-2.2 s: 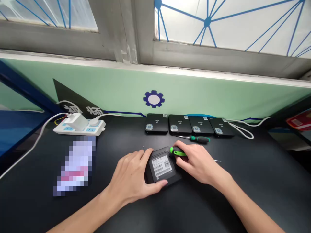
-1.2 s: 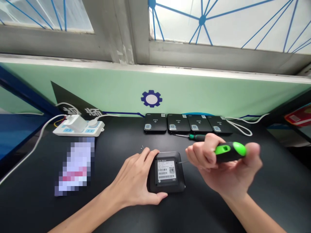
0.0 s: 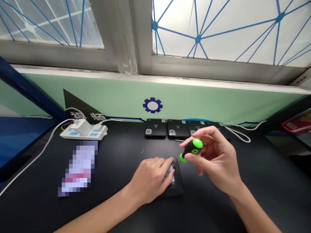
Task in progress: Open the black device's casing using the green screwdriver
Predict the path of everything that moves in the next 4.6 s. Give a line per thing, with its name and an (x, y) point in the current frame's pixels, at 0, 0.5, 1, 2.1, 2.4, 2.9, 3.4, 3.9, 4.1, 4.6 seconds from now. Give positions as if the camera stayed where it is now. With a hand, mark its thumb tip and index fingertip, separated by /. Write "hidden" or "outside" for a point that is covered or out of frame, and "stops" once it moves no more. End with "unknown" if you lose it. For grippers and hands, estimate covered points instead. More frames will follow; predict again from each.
left hand: (171, 170)/(172, 162) (170, 168)/(172, 162) (169, 167)/(170, 158) (169, 167)/(171, 159) (168, 167)/(171, 158) (160, 167)/(160, 177) (161, 170)/(159, 178) (168, 164)/(161, 174) (167, 162)/(160, 172) (168, 162)/(161, 171)
right hand: (185, 156)/(194, 140) (181, 157)/(188, 145) (183, 167)/(189, 140) (189, 153)/(182, 137) (178, 169)/(190, 145) (179, 157)/(177, 141) (176, 160)/(186, 151) (175, 166)/(189, 149) (178, 157)/(179, 147) (175, 163)/(190, 151)

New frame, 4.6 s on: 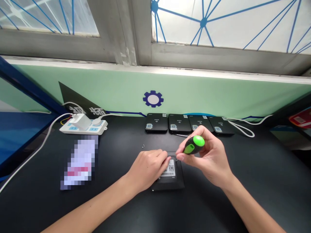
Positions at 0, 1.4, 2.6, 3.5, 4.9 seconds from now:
right hand: (177, 158)/(193, 146) (182, 154)/(185, 138) (181, 152)/(190, 143) (179, 158)/(192, 146) (189, 150)/(189, 135)

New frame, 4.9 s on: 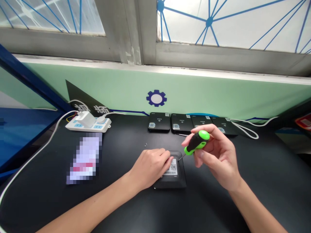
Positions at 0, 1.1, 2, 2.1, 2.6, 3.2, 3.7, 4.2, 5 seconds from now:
right hand: (193, 149)/(193, 134) (182, 156)/(188, 147) (184, 151)/(181, 136) (183, 153)/(185, 135) (183, 153)/(183, 137) (182, 150)/(192, 146) (181, 156)/(183, 136) (186, 149)/(182, 134) (190, 148)/(184, 132)

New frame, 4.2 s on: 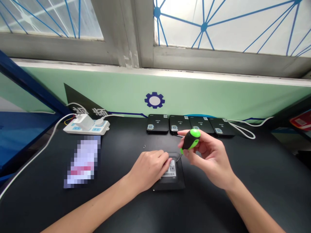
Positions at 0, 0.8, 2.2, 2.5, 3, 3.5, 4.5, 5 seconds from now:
black box device with white label: (170, 172) (170, 171) (166, 168) stops
left hand: (170, 158)/(164, 166) (169, 158)/(163, 166) (166, 187)/(158, 149) (166, 187)/(158, 149) (164, 186)/(157, 149) stops
right hand: (183, 150)/(179, 136) (187, 149)/(181, 134) (182, 151)/(183, 136) (179, 154)/(189, 148) (186, 149)/(182, 134) (181, 153)/(180, 141) (181, 152)/(176, 135) (180, 155)/(186, 145)

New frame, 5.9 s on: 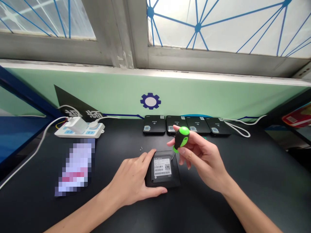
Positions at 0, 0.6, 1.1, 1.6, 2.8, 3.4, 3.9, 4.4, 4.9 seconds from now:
bright green and black screwdriver: (179, 141) (182, 139) (180, 141) (184, 140) (183, 151) (186, 149) (181, 144) (182, 142) (187, 145)
right hand: (180, 149)/(174, 129) (183, 146)/(176, 132) (180, 149)/(174, 136) (182, 148)/(178, 133) (172, 159)/(177, 142) (172, 160)/(184, 149) (181, 151)/(173, 132) (179, 150)/(175, 141) (177, 153)/(182, 146)

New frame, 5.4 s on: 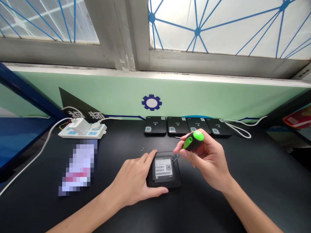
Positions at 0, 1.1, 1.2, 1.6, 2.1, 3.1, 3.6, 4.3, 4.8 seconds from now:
bright green and black screwdriver: (189, 144) (180, 150) (181, 147) (181, 147) (181, 149) (182, 145) (182, 151) (183, 148) (183, 147)
right hand: (179, 151)/(182, 143) (185, 147)/(193, 157) (185, 149)/(190, 154) (176, 147)/(183, 153) (188, 148)/(174, 143) (184, 150)/(183, 154) (192, 153)/(171, 134) (189, 151)/(187, 153) (185, 149)/(183, 152)

